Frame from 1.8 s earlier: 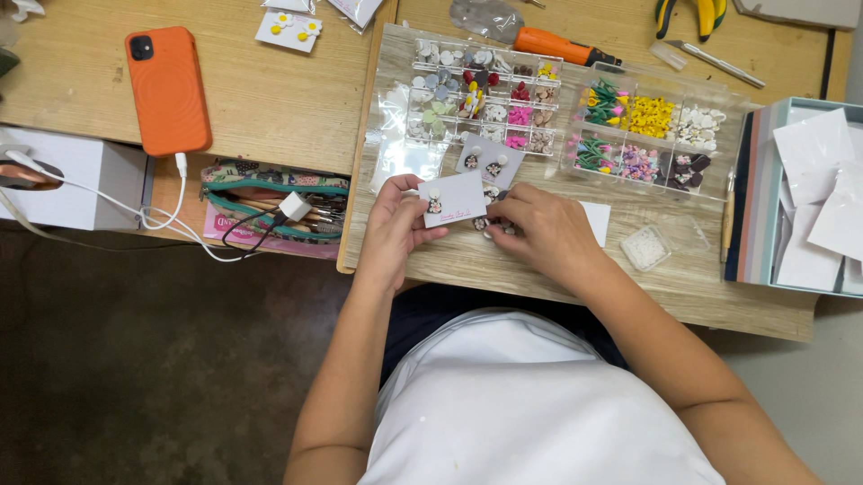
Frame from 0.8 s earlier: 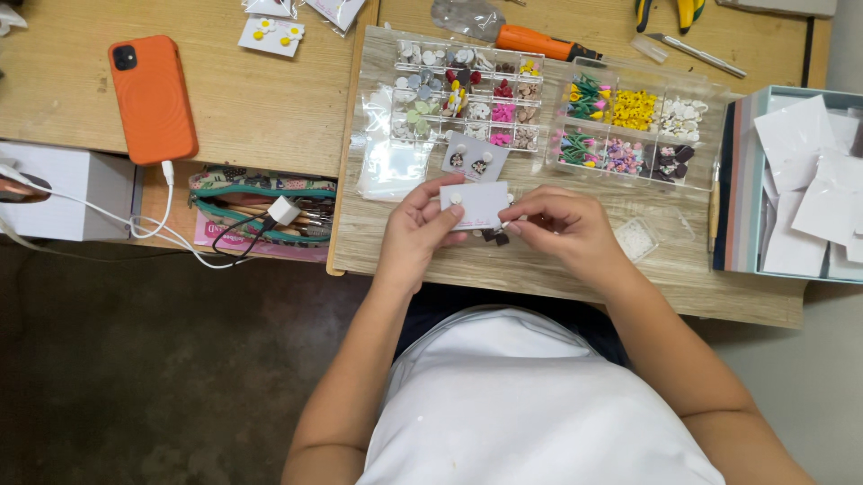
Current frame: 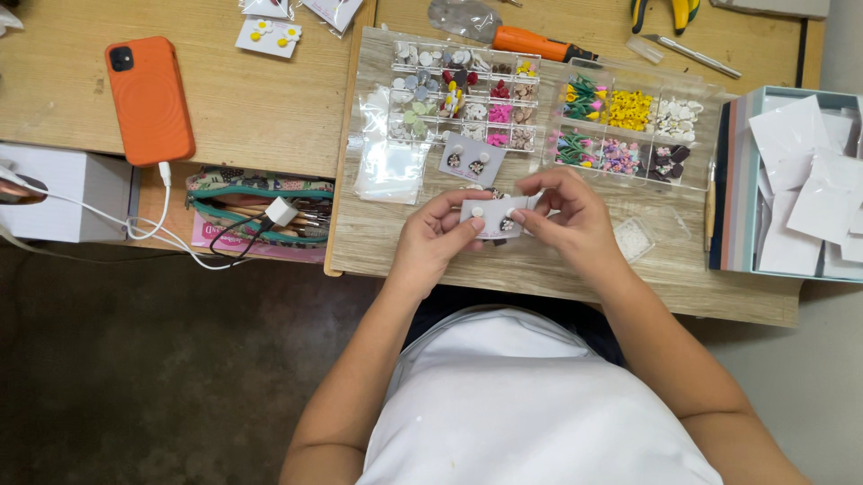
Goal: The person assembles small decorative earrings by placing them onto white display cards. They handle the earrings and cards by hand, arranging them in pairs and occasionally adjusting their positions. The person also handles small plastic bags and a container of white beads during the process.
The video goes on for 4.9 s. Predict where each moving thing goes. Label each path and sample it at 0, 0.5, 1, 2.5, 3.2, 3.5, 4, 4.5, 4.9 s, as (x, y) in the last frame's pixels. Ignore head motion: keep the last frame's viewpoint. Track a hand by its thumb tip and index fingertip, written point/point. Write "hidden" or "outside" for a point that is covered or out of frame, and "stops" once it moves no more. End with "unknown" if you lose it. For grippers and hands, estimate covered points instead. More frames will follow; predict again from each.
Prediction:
white earring display card: (494, 218) (497, 210) (503, 211) (520, 216) (514, 224) stops
dark floral earring with white stud: (507, 221) (511, 209) (519, 210) (538, 216) (530, 224) stops
left hand: (483, 220)/(485, 192) (468, 202)/(482, 182) (473, 206)/(487, 185) (503, 227)/(506, 188) (496, 211)/(502, 199) (506, 221)/(506, 206) (507, 218)/(509, 210) (511, 217)/(512, 206) (463, 190)/(512, 202)
right hand: (516, 212)/(520, 190) (510, 219)/(533, 201) (516, 215)/(533, 207) (553, 214)/(559, 197) (548, 224)/(551, 214) stops

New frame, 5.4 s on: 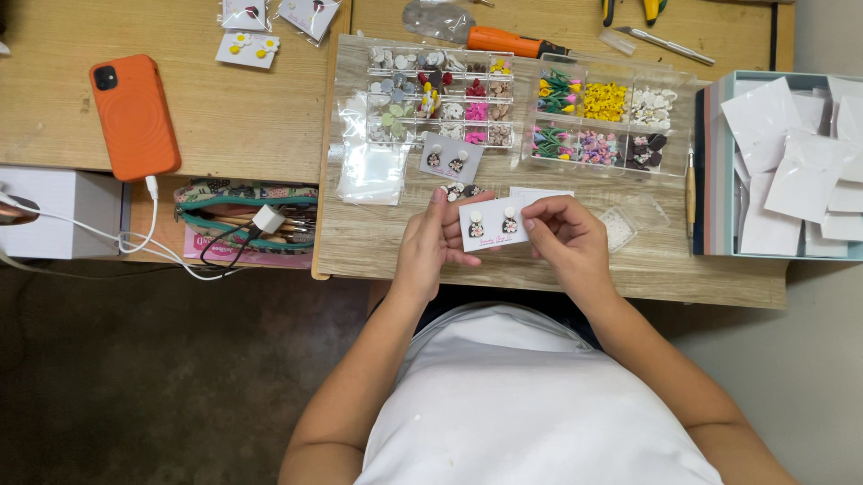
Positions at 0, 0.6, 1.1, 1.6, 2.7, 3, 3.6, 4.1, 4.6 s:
white earring display card: (494, 222) (495, 223) (503, 224) (497, 225) (500, 232) (502, 231) (553, 229) (559, 225) (549, 226)
dark floral earring with white stud: (510, 222) (510, 223) (516, 226) (511, 227) (513, 233) (516, 233) (567, 236) (572, 231) (563, 231)
left hand: (438, 190)/(487, 193) (460, 201)/(485, 192) (474, 205)/(492, 192) (499, 221)/(498, 196) (509, 221)/(509, 206) (511, 223)/(509, 206) (566, 224)/(563, 212) (574, 221)/(569, 213) (563, 221)/(559, 212)
right hand: (525, 222)/(525, 213) (524, 224)/(519, 211) (542, 213)/(538, 190) (535, 218)/(532, 199) (521, 228)/(530, 221) (526, 226)/(532, 219) (616, 220)/(618, 210) (623, 226)/(620, 222) (605, 226)/(604, 222)

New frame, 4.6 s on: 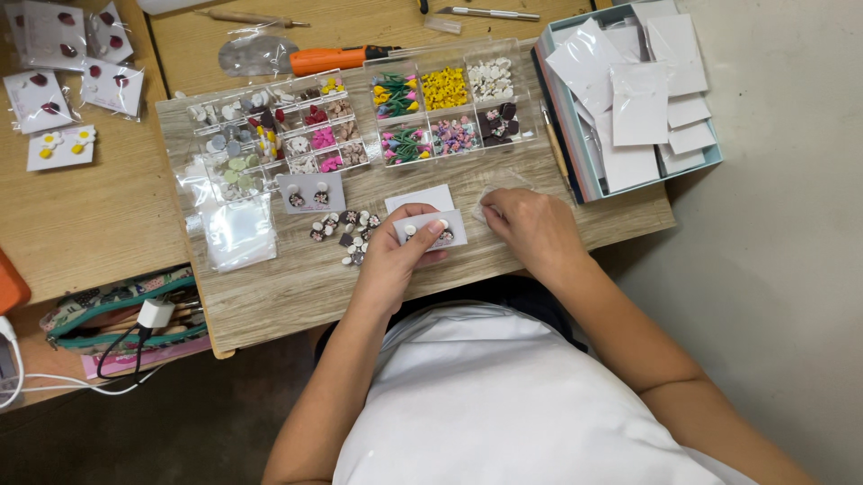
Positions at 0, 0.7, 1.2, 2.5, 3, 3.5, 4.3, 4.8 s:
white earring display card: (430, 232) (428, 238) (428, 238) (433, 241) (445, 244) (454, 261) (455, 264) (438, 263)
dark floral earring with white stud: (445, 232) (443, 237) (443, 239) (450, 242) (463, 244) hidden hidden (453, 265)
left hand: (439, 224)/(437, 214) (436, 228)/(433, 220) (437, 231)/(433, 223) (443, 234)/(440, 225) (460, 240)/(456, 231) (472, 265)/(466, 258) (468, 268)/(461, 261) (447, 259)/(436, 247)
right hand: (488, 211)/(486, 206) (483, 206)/(488, 207) (487, 211)/(494, 209) (487, 209)/(488, 206) (485, 210)/(483, 209) (482, 234)/(478, 240) (480, 245)/(473, 246) (459, 257)/(458, 251)

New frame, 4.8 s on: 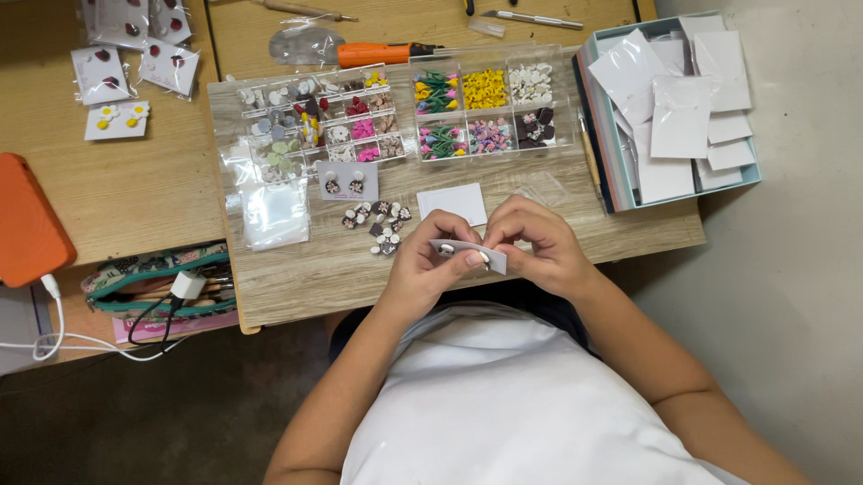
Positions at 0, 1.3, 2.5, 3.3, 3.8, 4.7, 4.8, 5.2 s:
white earring display card: (469, 255) (288, 217) stops
dark floral earring with white stud: (484, 259) (302, 211) stops
white earring display card: (452, 205) (452, 205) (460, 207) (460, 211) (459, 207) (333, 224) (332, 228) (331, 232)
left hand: (477, 253)/(467, 240) (257, 219)/(256, 208) (401, 226)/(398, 212) (431, 226)/(438, 205) (429, 223)/(435, 210) (310, 233)/(310, 226) (307, 236)/(308, 231) (307, 239)/(309, 235)
right hand: (491, 251)/(488, 246) (320, 198)/(312, 188) (470, 228)/(463, 191) (469, 231)/(460, 191) (465, 227)/(462, 186) (411, 225)/(406, 222) (403, 227)/(398, 224) (388, 230)/(404, 223)

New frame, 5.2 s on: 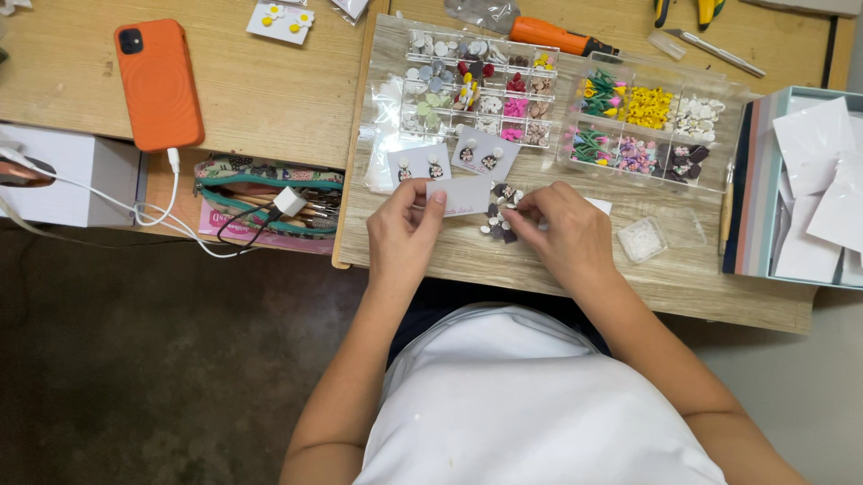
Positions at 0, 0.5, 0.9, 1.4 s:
white earring display card: (458, 197) (467, 198) (471, 201) (511, 225)
dark floral earring with white stud: hidden (518, 212) (508, 228) (526, 223)
left hand: (436, 196)/(436, 193) (448, 198)/(443, 188) (449, 201)/(443, 174) (523, 236)/(521, 221)
right hand: (509, 213)/(526, 212) (521, 212)/(527, 209) (513, 230)/(513, 222) (534, 217)/(532, 218)

